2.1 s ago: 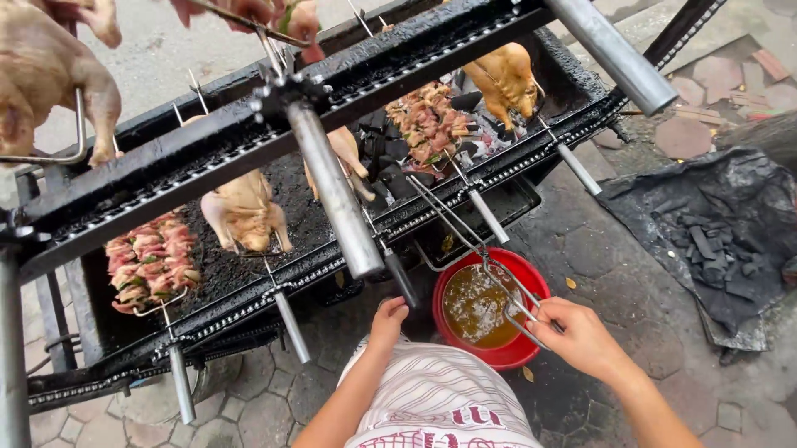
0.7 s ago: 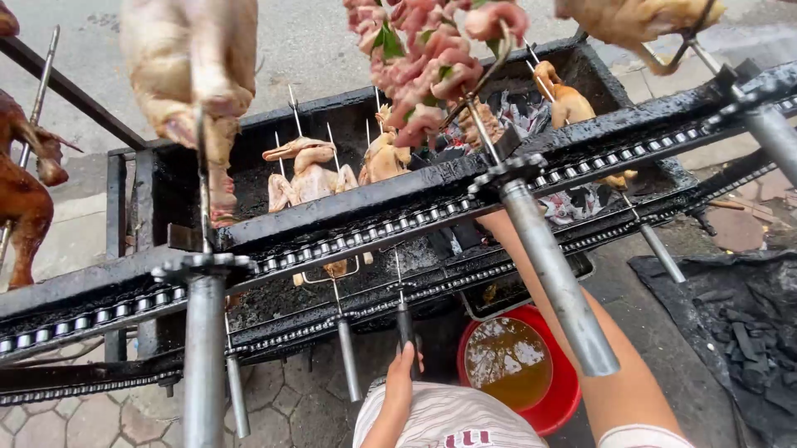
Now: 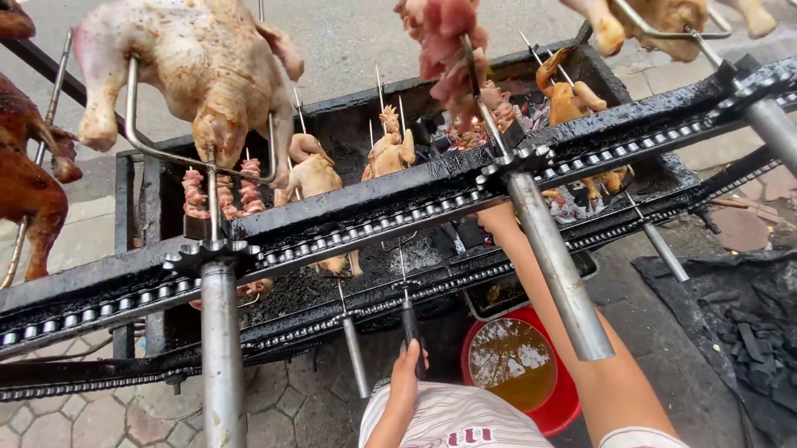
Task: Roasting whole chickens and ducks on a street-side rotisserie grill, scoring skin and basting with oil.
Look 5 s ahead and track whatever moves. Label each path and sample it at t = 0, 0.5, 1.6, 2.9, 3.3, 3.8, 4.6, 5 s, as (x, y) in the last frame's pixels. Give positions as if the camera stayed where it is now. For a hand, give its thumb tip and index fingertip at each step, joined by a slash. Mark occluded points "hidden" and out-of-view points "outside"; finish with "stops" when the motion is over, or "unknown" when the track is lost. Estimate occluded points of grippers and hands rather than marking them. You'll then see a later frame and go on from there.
long metal tongs: hidden (475, 220) (463, 236) (534, 319) (552, 325) (572, 310) (556, 320) (564, 368)
left hand: (412, 342)/(425, 355) (418, 339)/(431, 355) (434, 339)/(440, 352) (478, 349)/(460, 340) (453, 356)/(443, 345) (473, 364)/(470, 359) (463, 366)/(463, 365) (520, 411)/(518, 407)
right hand: (472, 196)/(475, 186) (482, 215)/(478, 220) (466, 236)/(465, 245) (578, 398)/(574, 402) (599, 418)/(602, 427) (606, 349)/(614, 358) (590, 370)/(598, 372) outside

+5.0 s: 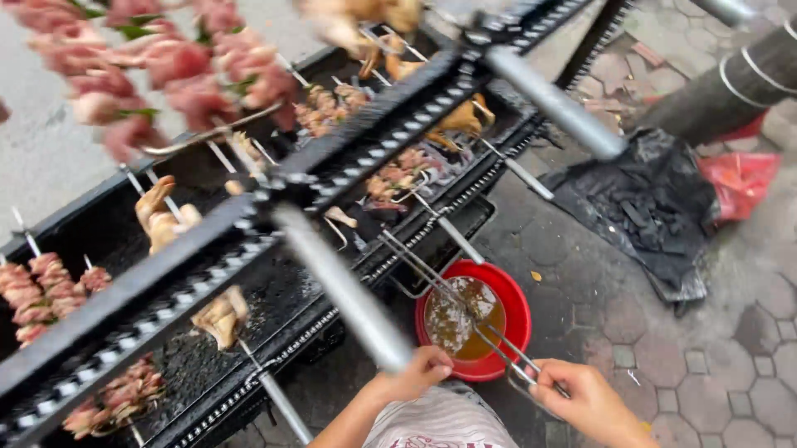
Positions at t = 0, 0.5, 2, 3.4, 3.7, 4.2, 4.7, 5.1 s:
long metal tongs: (471, 316) (584, 333) (586, 79) (438, 57) (439, 66) (420, 87) (417, 86) (414, 85)
left hand: (449, 372)/(448, 369) (595, 407)/(588, 399) (608, 170)/(597, 173) (528, 79)/(520, 88) stops
right hand: (536, 395)/(553, 402) (635, 441)/(636, 439) (650, 105)/(655, 103) (450, 33)/(443, 33) (453, 42)/(445, 39) (436, 69)/(429, 67) (432, 64)/(424, 62) (424, 64)/(416, 62)

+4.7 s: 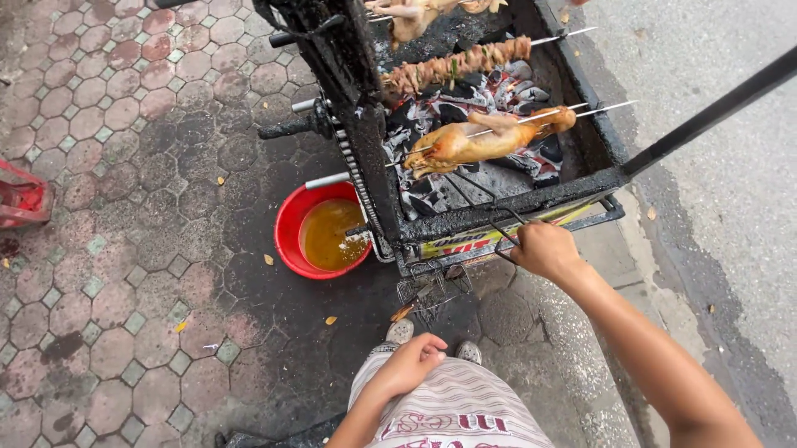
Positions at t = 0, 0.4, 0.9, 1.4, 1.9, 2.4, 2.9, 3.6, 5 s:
long metal tongs: (489, 214) (496, 215) (469, 210) (479, 225) (496, 209) (505, 211) (504, 228) (462, 224) (498, 217)
left hand: (442, 359)/(443, 349) (438, 361)/(438, 353) (441, 362)/(440, 353) (440, 358)/(439, 350) (437, 355)/(438, 347) (436, 356)/(437, 348) (437, 358)/(437, 351) (436, 359)/(437, 352) (427, 362)/(426, 354)
right hand: (517, 251)/(530, 250) (523, 244)/(534, 240) (505, 242)/(514, 240) (519, 262)/(532, 261) (537, 205)/(541, 213) (542, 229)/(555, 233) (549, 275)/(562, 275) (499, 266)/(509, 262) (548, 225)/(557, 223)

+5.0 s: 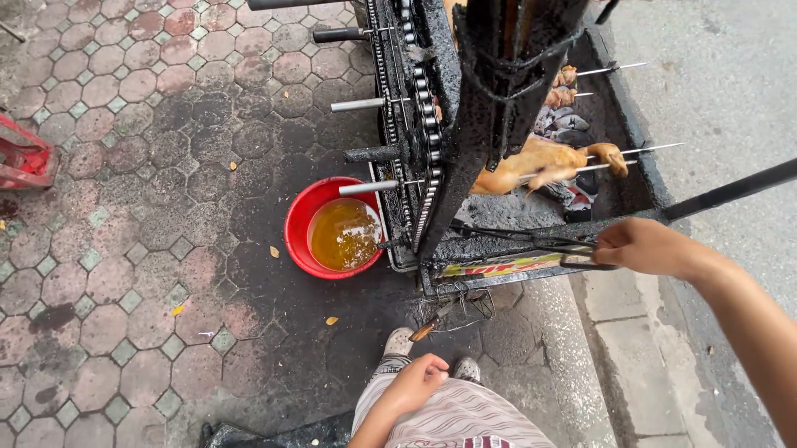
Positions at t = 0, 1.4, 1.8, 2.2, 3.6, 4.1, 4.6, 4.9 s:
long metal tongs: (538, 241) (496, 239) (537, 249) (609, 235) (585, 231) (608, 229) (569, 221) (570, 223)
long ash-covered charcoal piece: hidden hidden hidden hidden hidden (546, 204) (498, 206) (506, 207)
left hand: (445, 378)/(443, 370) (449, 379)/(447, 370) (448, 371)/(447, 363) (458, 370)/(456, 361) stops
right hand: (592, 257)/(599, 256) (537, 265)/(551, 260) (589, 287)/(602, 286) (646, 289)/(663, 291) (621, 254)/(635, 247) (653, 264)/(671, 262) (621, 241)/(627, 233) (615, 251)/(625, 255)

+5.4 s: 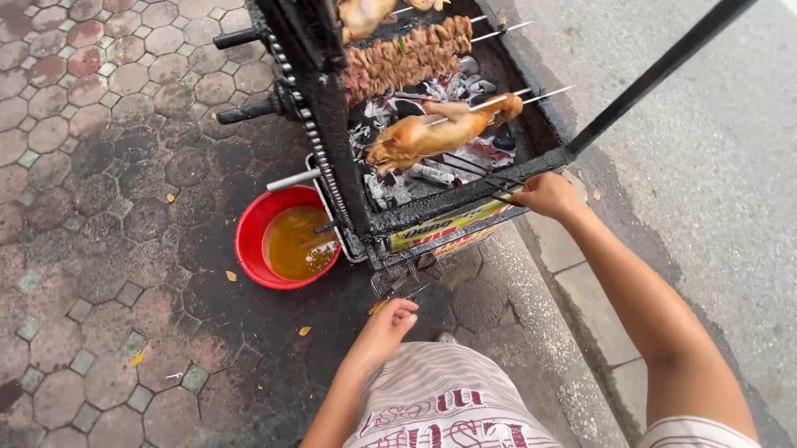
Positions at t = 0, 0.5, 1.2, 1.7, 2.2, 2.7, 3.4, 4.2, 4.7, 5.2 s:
long metal tongs: (483, 175) (474, 178) (501, 172) (510, 176) (489, 181) (497, 179) (470, 186) (471, 190) (510, 185) (539, 168)
left hand: (413, 320)/(415, 310) (420, 320)/(421, 312) (421, 327)/(421, 319) (421, 333)/(419, 325) (421, 335)/(419, 327) (422, 335)/(419, 328) (419, 333)/(417, 327) (417, 336)/(416, 330) (411, 337)/(411, 332) (408, 336)/(409, 331)
right hand: (515, 197)/(529, 201) (504, 197)/(510, 197) (520, 195)/(533, 191) (559, 184)/(564, 176) (526, 201)/(537, 192) (532, 203)/(547, 197) (501, 199)/(515, 194) (496, 211)/(510, 208) (549, 208)/(564, 201) (568, 204)/(581, 199)

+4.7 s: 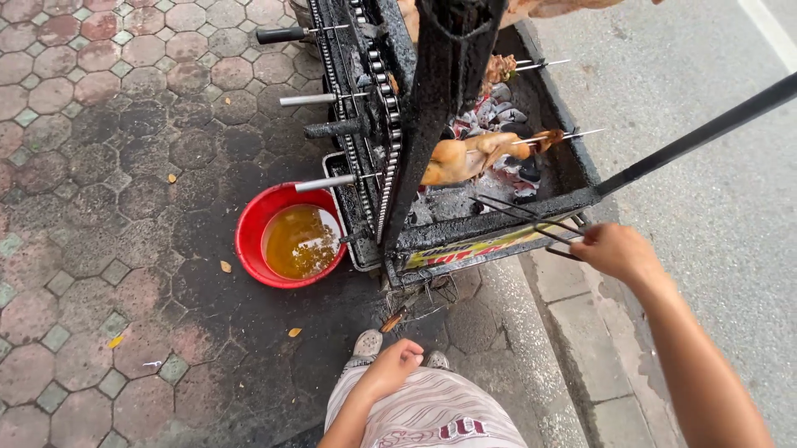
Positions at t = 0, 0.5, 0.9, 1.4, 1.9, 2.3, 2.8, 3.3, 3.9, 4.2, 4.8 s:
long metal tongs: (536, 220) (565, 207) (568, 208) (531, 208) (524, 209) (525, 211) (531, 219) (532, 213) (536, 210) (530, 209) (539, 213)
left hand: (419, 359)/(419, 354) (417, 358)/(416, 353) (414, 357)/(416, 351) (419, 358)/(420, 352) (417, 358)/(419, 351) (414, 353)/(415, 347) (413, 337)/(416, 329) (403, 334)/(406, 326) (399, 333)/(401, 327) (403, 335)/(404, 329) (395, 326)/(397, 321)
right hand: (573, 248)/(586, 243) (591, 246)/(602, 243) (589, 248)/(602, 245) (549, 237)/(567, 237) (535, 239)/(550, 240) (540, 237)/(555, 237) (547, 250)/(557, 255) (546, 241)/(557, 246) (564, 241)/(578, 245) (556, 225)/(574, 228) (560, 217)/(573, 216)

